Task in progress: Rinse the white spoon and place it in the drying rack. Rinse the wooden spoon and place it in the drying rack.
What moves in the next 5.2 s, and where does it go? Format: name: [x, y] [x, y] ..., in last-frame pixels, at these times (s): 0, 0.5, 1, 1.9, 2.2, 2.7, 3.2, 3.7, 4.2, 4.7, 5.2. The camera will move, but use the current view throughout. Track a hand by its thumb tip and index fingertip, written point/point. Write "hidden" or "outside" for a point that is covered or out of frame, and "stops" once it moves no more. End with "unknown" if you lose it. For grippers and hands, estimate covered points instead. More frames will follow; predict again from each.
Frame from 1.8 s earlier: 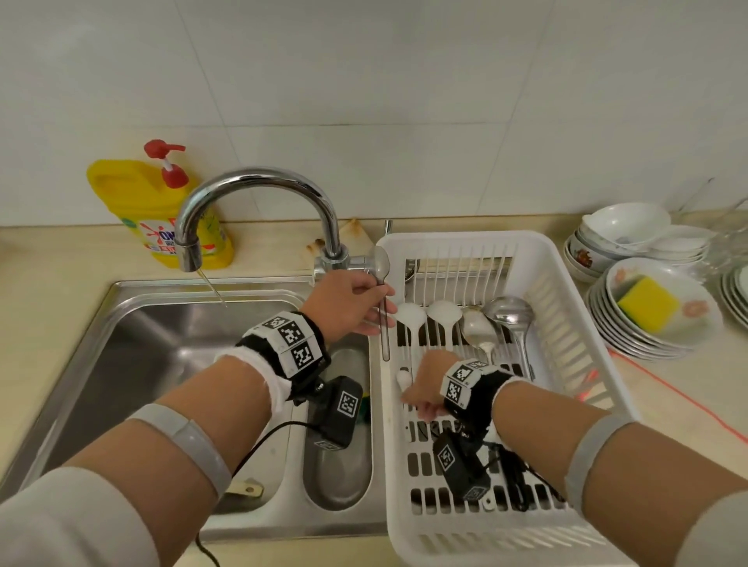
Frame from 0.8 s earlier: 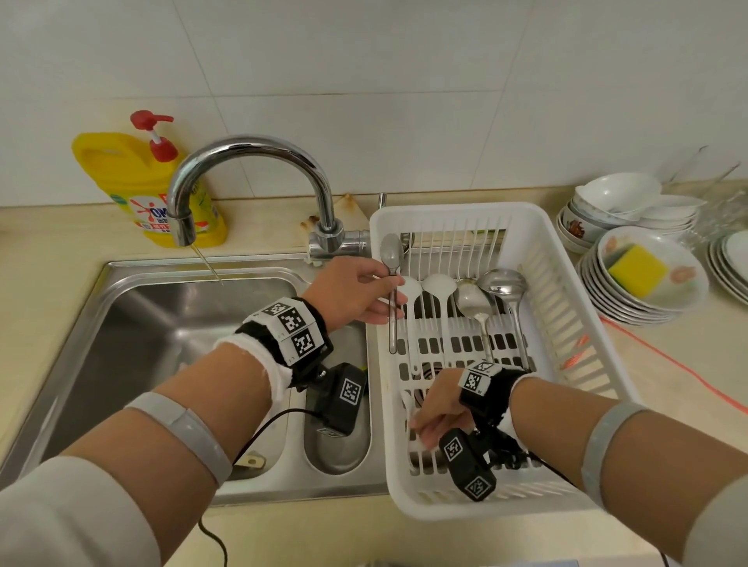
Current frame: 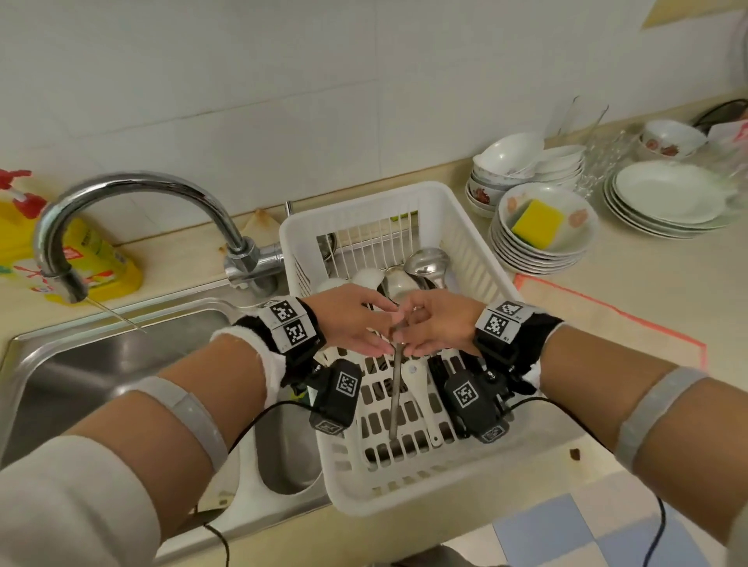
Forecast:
long stainless steel spoon: [396, 379] [399, 408] [398, 405] hidden hidden hidden hidden hidden hidden hidden hidden
cream wooden spoon: [215, 503] [215, 503] [215, 503] [215, 503] [215, 503] [231, 508] [209, 384] [216, 323] [216, 329] [218, 323] [218, 319]
left hand: [397, 322]/[400, 317] [387, 367]/[388, 375] [378, 356]/[378, 347] [39, 421]/[48, 424] [37, 453]/[54, 454] [58, 441]/[71, 441] [102, 401]/[111, 380] [140, 346]/[143, 328] [133, 340]/[146, 333] [151, 341]/[155, 331] [151, 345]/[153, 327]
right hand: [397, 342]/[396, 326] [450, 299]/[446, 304] [429, 289]/[426, 286] [95, 416]/[108, 421] [144, 488]/[154, 477] [179, 518]/[204, 499] [169, 385]/[169, 386] [163, 310]/[163, 310] [161, 303]/[159, 308] [161, 297]/[160, 300] [166, 297]/[153, 298]

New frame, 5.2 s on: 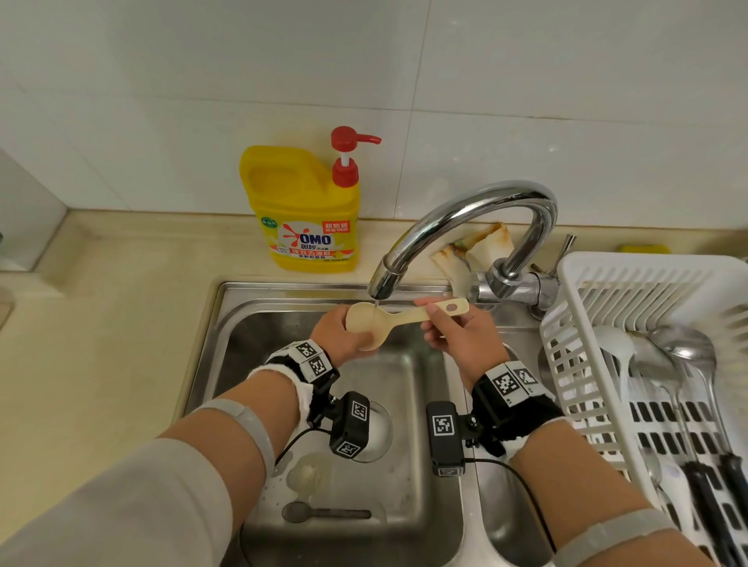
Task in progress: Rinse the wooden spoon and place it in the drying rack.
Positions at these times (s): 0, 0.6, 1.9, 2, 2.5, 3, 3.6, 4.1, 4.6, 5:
cream wooden spoon: [399, 318] [401, 320] [394, 331] [392, 330] [401, 323] [400, 320] [357, 317] [314, 320] [298, 323] [324, 320]
left hand: [380, 344]/[371, 320] [388, 334]/[374, 314] [375, 327]/[377, 325] [369, 319]/[369, 319] [364, 309]/[373, 311] [369, 304]/[369, 302] [309, 297]/[319, 300] [257, 299]/[271, 305] [240, 303]/[258, 308] [272, 305]/[290, 309]
right hand: [430, 306]/[418, 304] [437, 309]/[424, 307] [426, 321]/[416, 324] [422, 323]/[413, 322] [441, 317]/[431, 315] [442, 318]/[431, 308] [412, 314]/[403, 312] [366, 312]/[363, 310] [352, 310]/[345, 318] [358, 312]/[358, 310]

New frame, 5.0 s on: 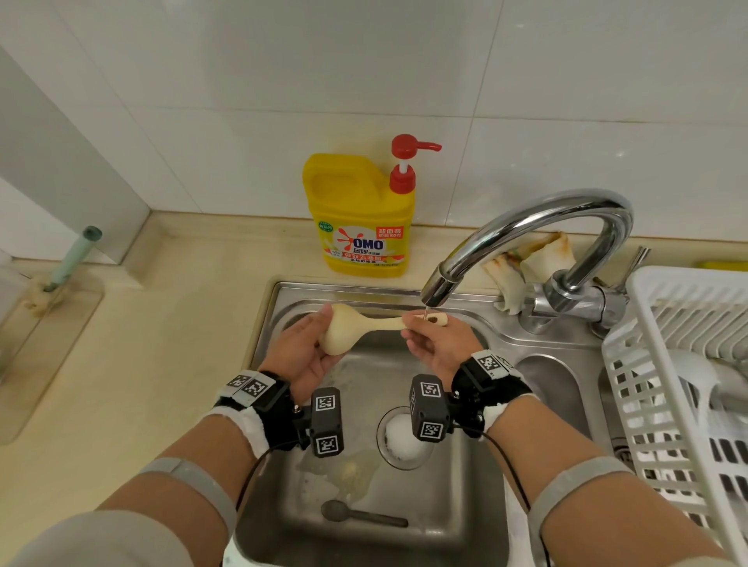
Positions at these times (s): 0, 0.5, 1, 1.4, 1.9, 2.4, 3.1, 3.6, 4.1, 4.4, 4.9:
cream wooden spoon: [373, 324] [388, 324] [386, 332] [399, 330] [437, 327] [454, 331] [450, 325] [430, 324] [434, 388] [520, 418] outside
left hand: [324, 306]/[340, 311] [341, 309]/[353, 310] [351, 349]/[348, 327] [365, 346]/[365, 329] [413, 347]/[407, 325] [428, 359]/[421, 334] [415, 321]/[423, 324] [391, 315]/[392, 311] [424, 368]/[427, 327] [514, 369]/[506, 309] outside
right hand: [407, 318]/[406, 315] [415, 316]/[410, 316] [426, 315]/[416, 315] [414, 318]/[412, 321] [460, 309]/[450, 319] [473, 313]/[464, 323] [471, 324]/[465, 324] [451, 333]/[454, 320] [432, 388]/[437, 366] [492, 389]/[516, 400] outside

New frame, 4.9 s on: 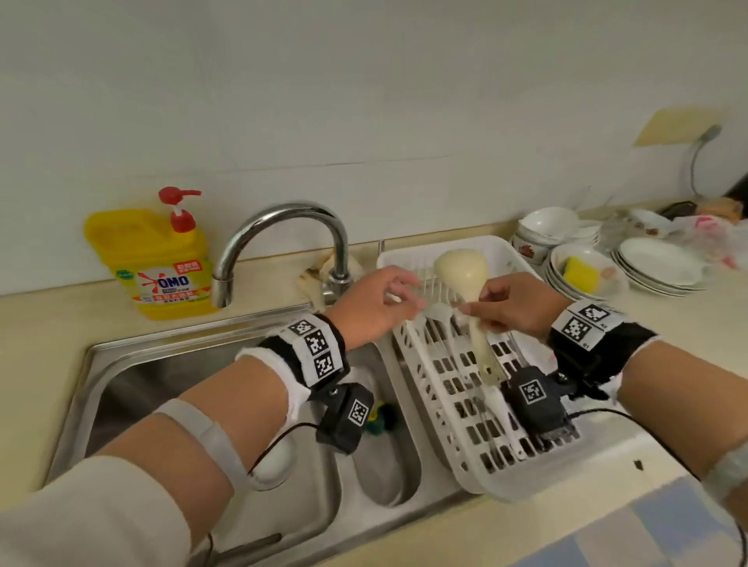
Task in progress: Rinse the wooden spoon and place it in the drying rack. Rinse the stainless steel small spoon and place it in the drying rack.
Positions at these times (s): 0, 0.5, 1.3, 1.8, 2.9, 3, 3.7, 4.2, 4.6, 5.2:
long stainless steel spoon: [485, 423] [485, 423] [512, 366] [515, 378] [505, 423] [505, 423] hidden hidden hidden hidden
cream wooden spoon: [473, 306] [492, 350] [498, 397] [484, 398] [474, 402] [474, 402] hidden hidden hidden hidden
small stainless steel spoon: [243, 549] [243, 549] [243, 549] [243, 549] [243, 549] [243, 549] [243, 549] [241, 555] [233, 544] [261, 356]
left hand: [424, 303]/[422, 283] [472, 310]/[465, 308] [471, 357]/[465, 360] [454, 355]/[447, 356] [435, 294]/[445, 292] [422, 296]/[433, 295] [175, 451]/[190, 447] [130, 449]/[141, 441] [139, 439]/[150, 432] [216, 354]/[219, 343]
right hand: [457, 308]/[479, 316] [491, 370]/[482, 366] [505, 337]/[500, 338] [499, 349]/[491, 350] [494, 325]/[489, 331] [490, 301]/[486, 307] [249, 471]/[247, 471] [243, 538]/[243, 531] [231, 536]/[232, 525] [256, 347]/[252, 351]

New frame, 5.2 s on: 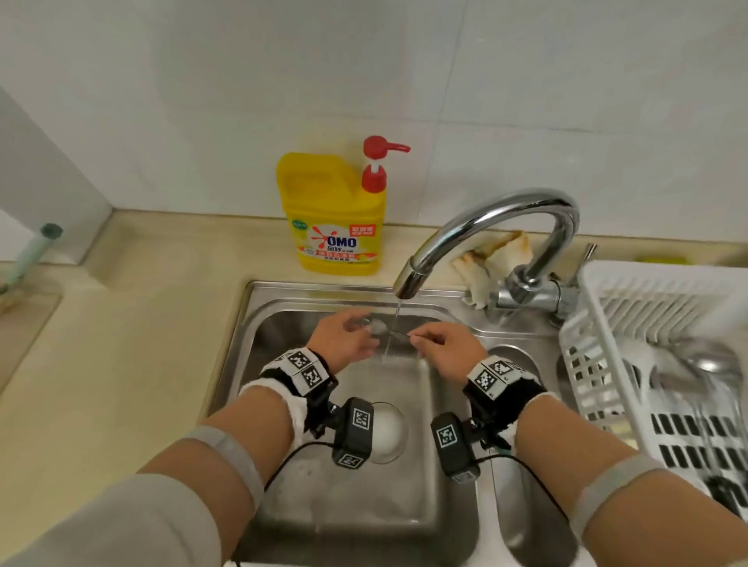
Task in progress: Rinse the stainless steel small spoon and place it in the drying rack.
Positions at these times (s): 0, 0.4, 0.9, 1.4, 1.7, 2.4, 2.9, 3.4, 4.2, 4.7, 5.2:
small stainless steel spoon: [401, 336] [419, 325] [425, 320] [422, 321] [417, 324] [422, 323] [399, 322] [368, 318] [357, 318] [364, 312] [370, 315]
left hand: [370, 332]/[371, 317] [378, 324]/[386, 324] [398, 322]/[393, 324] [391, 330]/[398, 318] [388, 322]/[393, 317] [376, 314]/[389, 313] [365, 312]/[367, 306] [328, 305]/[331, 304] [318, 302]/[323, 299] [325, 304]/[329, 301] [330, 313]/[331, 311]
right hand: [413, 338]/[407, 340] [432, 315]/[432, 316] [445, 307]/[436, 310] [441, 310]/[432, 314] [435, 321]/[426, 317] [443, 322]/[437, 317] [423, 318]/[420, 316] [393, 316]/[393, 315] [381, 318]/[376, 316] [394, 313]/[386, 309] [394, 304]/[381, 306]

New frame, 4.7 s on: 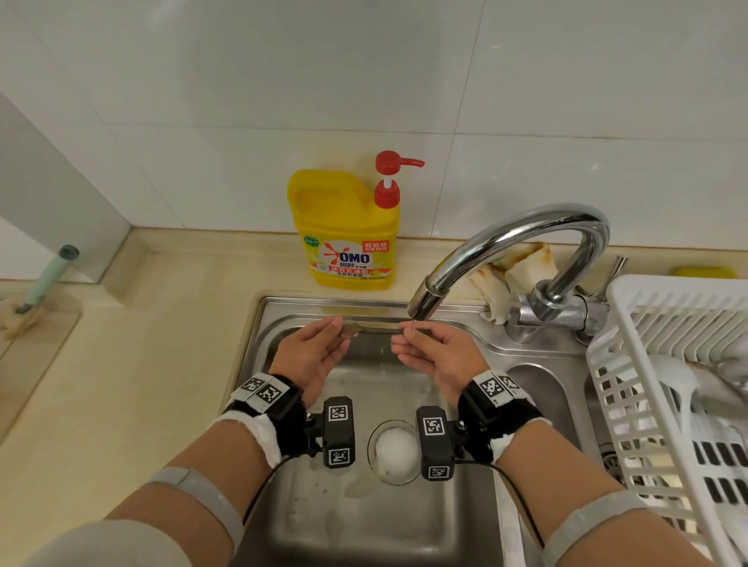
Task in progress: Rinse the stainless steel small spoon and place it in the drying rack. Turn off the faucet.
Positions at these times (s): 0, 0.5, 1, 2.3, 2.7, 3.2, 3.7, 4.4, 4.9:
small stainless steel spoon: [379, 327] [385, 330] [419, 327] [494, 439] outside outside outside outside outside
left hand: [338, 322]/[342, 318] [343, 331]/[344, 328] [375, 331]/[384, 327] [467, 372]/[466, 357] [681, 364]/[679, 359] outside outside [650, 356]/[651, 363] [589, 335]/[582, 340]
right hand: [409, 332]/[401, 327] [409, 322]/[396, 323] [446, 310]/[428, 319] [478, 413]/[483, 408] outside outside [735, 467]/[741, 460] [728, 342]/[709, 344] [622, 288]/[605, 263]

